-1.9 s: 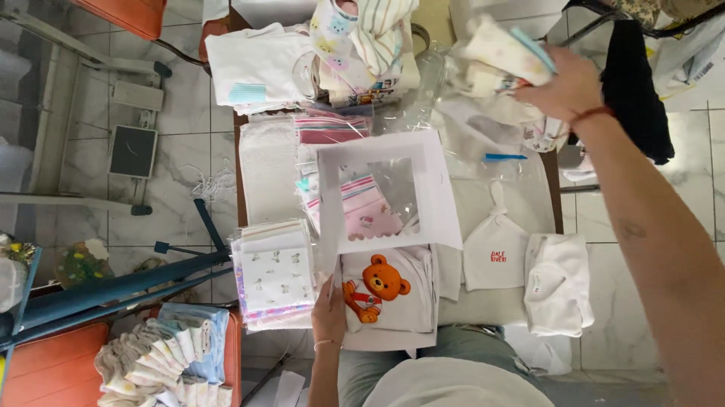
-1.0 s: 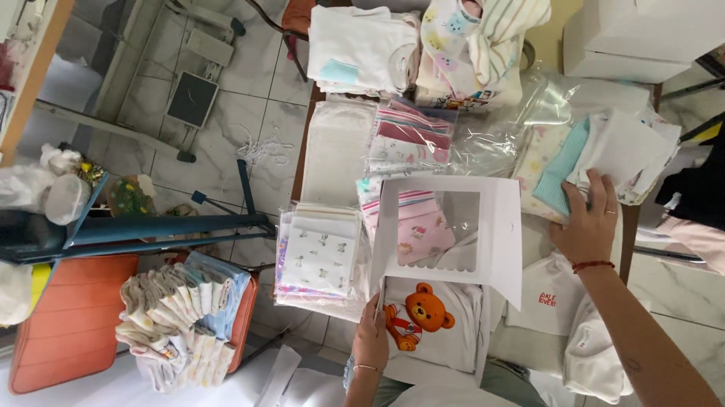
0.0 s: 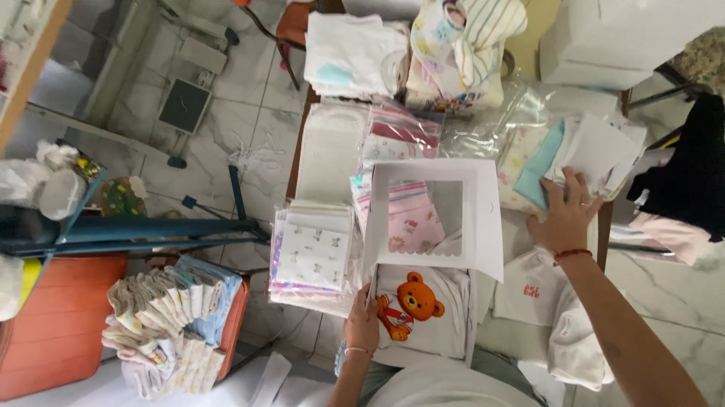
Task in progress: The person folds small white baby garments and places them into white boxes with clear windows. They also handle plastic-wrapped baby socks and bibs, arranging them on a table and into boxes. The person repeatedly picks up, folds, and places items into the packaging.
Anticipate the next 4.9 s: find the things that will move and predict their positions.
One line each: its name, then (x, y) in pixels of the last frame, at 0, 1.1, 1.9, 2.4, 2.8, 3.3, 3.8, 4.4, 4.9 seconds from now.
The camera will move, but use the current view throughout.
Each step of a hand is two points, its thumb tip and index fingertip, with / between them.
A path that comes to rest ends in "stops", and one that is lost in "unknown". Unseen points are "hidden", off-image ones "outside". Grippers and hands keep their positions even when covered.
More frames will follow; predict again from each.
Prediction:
white window box with bear garment: (421, 310) (411, 299) (421, 304) (405, 284) stops
bunch of pastel and striped bibs: (464, 37) (464, 37) (464, 37) (466, 25) (491, 38) (434, 39) (438, 45) (437, 42) (422, 25)
white baby shirt with teal pocket: (356, 54) (356, 54) (356, 54) (356, 54) (356, 54) (356, 54) (356, 54) (356, 54) (332, 45)
left hand: (370, 300)/(370, 283) (367, 289)/(365, 282) (386, 300)/(368, 277) (324, 289)/(328, 272) (291, 267)/(300, 248) (286, 212)/(294, 200) (405, 125)/(400, 125) (290, 86)/(287, 94) (313, 73)/(294, 59)
right hand: (529, 207)/(543, 182) (514, 321)/(506, 317) (524, 168)/(522, 160) (463, 27)/(477, 24) (500, 21)/(509, 33) (429, 97)/(424, 47) (434, 95)/(430, 46) (427, 96)/(430, 48) (315, 47)/(333, 33)

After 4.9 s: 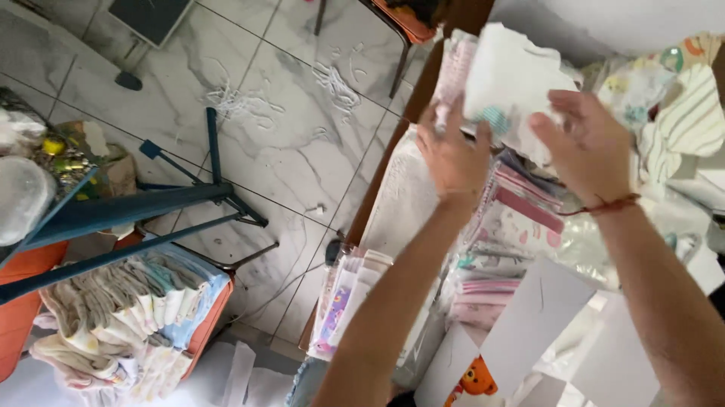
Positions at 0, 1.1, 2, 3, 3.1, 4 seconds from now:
white baby shirt with teal pocket: (519, 90) (595, 71) (597, 81) (530, 83) (521, 87) hidden
left hand: (485, 125)/(466, 95) (453, 117)/(453, 96) (481, 84)/(438, 65) (425, 147)/(407, 116) (375, 202)/(365, 174) outside
right hand: (536, 113)/(555, 93) (564, 102)/(573, 115) (556, 105)/(573, 103) (496, 109)/(522, 96) (504, 111)/(507, 110) outside

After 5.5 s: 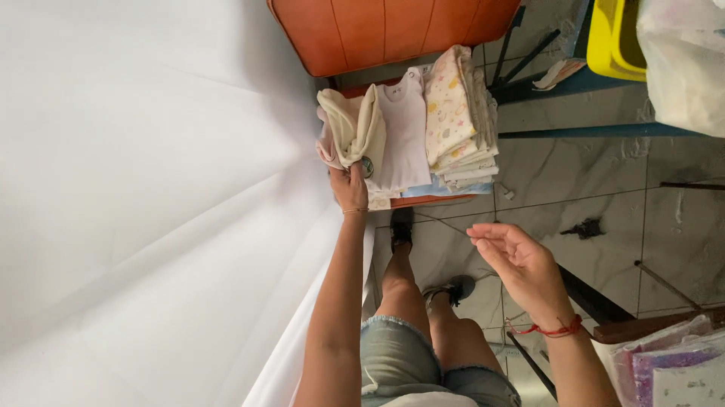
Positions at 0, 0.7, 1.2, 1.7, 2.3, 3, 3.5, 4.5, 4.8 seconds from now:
bunch of folded cream and pink garments: (353, 127) (384, 125) (356, 140) (405, 130) (394, 131) stops
folded cream garment with yellow print: (449, 104) (449, 109) (437, 126) (458, 105) (506, 210) hidden hidden hidden hidden
left hand: (359, 166)/(344, 148) (381, 168)/(367, 144) (369, 177)/(355, 162) (403, 183)/(402, 145) (470, 334)/(469, 308) outside outside/(504, 402) outside outside
right hand: (479, 244)/(473, 227) (444, 132)/(476, 110) (454, 157)/(480, 146) (467, 134)/(487, 131) outside/(513, 390) outside outside outside outside

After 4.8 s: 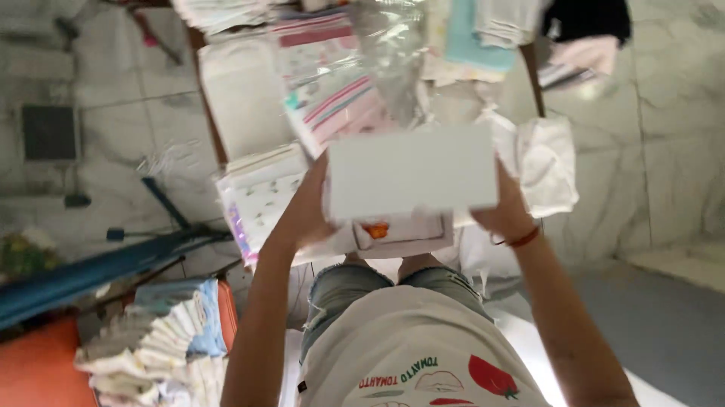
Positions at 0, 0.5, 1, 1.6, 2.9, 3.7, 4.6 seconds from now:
white window box with bear garment: (402, 203) (401, 211) (395, 215) (394, 211) (391, 210) (393, 207) (223, 89)
folded white bodysuit with bear print: (547, 164) (547, 164) (547, 164) (501, 161) (548, 164) stops
left hand: (352, 217)/(333, 142) (364, 249)/(353, 206) (369, 248)/(361, 222) (375, 247)/(365, 223) (371, 249)/(357, 231) (359, 263)/(347, 239) (187, 126)/(195, 123)
right hand: (461, 193)/(473, 156) (461, 225)/(455, 200) (578, 181)/(588, 174) (495, 192)/(506, 172) (550, 172)/(570, 158) (454, 239)/(440, 202) (403, 243)/(396, 224)

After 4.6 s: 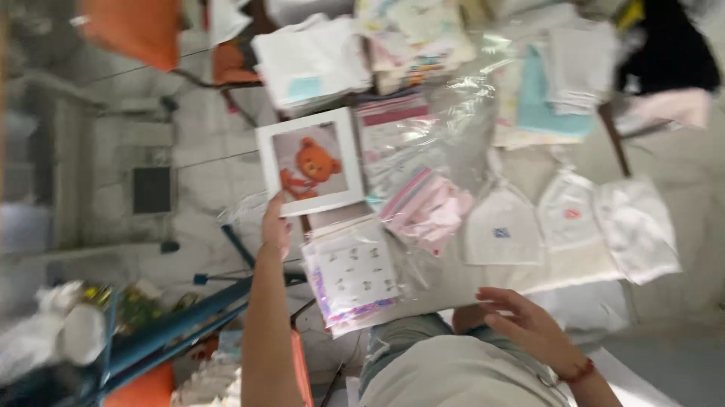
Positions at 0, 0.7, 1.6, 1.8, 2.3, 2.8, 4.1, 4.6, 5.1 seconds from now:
stack of teal and pastel-print cloths: (544, 96) (544, 96) (537, 95) (565, 40) (523, 97) (515, 107) stops
folded white baby pants: (578, 68) (578, 68) (578, 54) (575, 55) (569, 60) (547, 69) (564, 67) (578, 67) hidden
left hand: (281, 197)/(286, 192) (398, 286)/(420, 302) (548, 323)/(543, 300) (540, 321)/(534, 299) (534, 311)/(529, 291) (529, 310)/(524, 287) (530, 315)/(523, 295) (527, 319)/(519, 299) (520, 309)/(510, 284)
right hand: (490, 318)/(480, 296) (545, 242)/(537, 226) (563, 135)/(557, 86) (601, 49)/(615, 17) (558, 128)/(542, 98) (580, 67)/(588, 60) (565, 97)/(560, 83) (593, 50)/(580, 53) (510, 267)/(500, 261)

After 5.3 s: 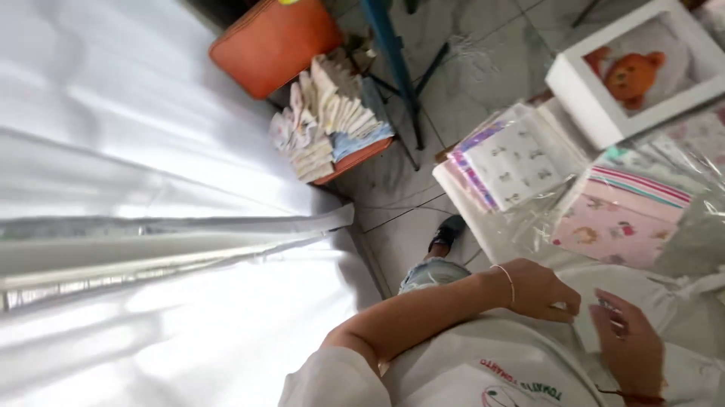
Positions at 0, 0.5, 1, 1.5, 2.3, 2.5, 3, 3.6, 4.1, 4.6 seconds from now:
left hand: (569, 319)/(571, 312) (555, 311)/(569, 300) (560, 313)/(568, 300) (555, 310)/(552, 302) (558, 311)/(556, 301) (557, 311)/(558, 300) (557, 307)/(553, 300) (561, 310)/(584, 301) (557, 310)/(576, 302) (556, 305)/(578, 259)
right hand: (597, 308)/(599, 292) (567, 291)/(565, 279) (559, 305)/(560, 298) (557, 304)/(559, 299) (556, 305)/(557, 303) (555, 305)/(558, 303) (554, 304)/(560, 306) (553, 305)/(550, 293) (553, 307)/(545, 290) (557, 297)/(618, 267)

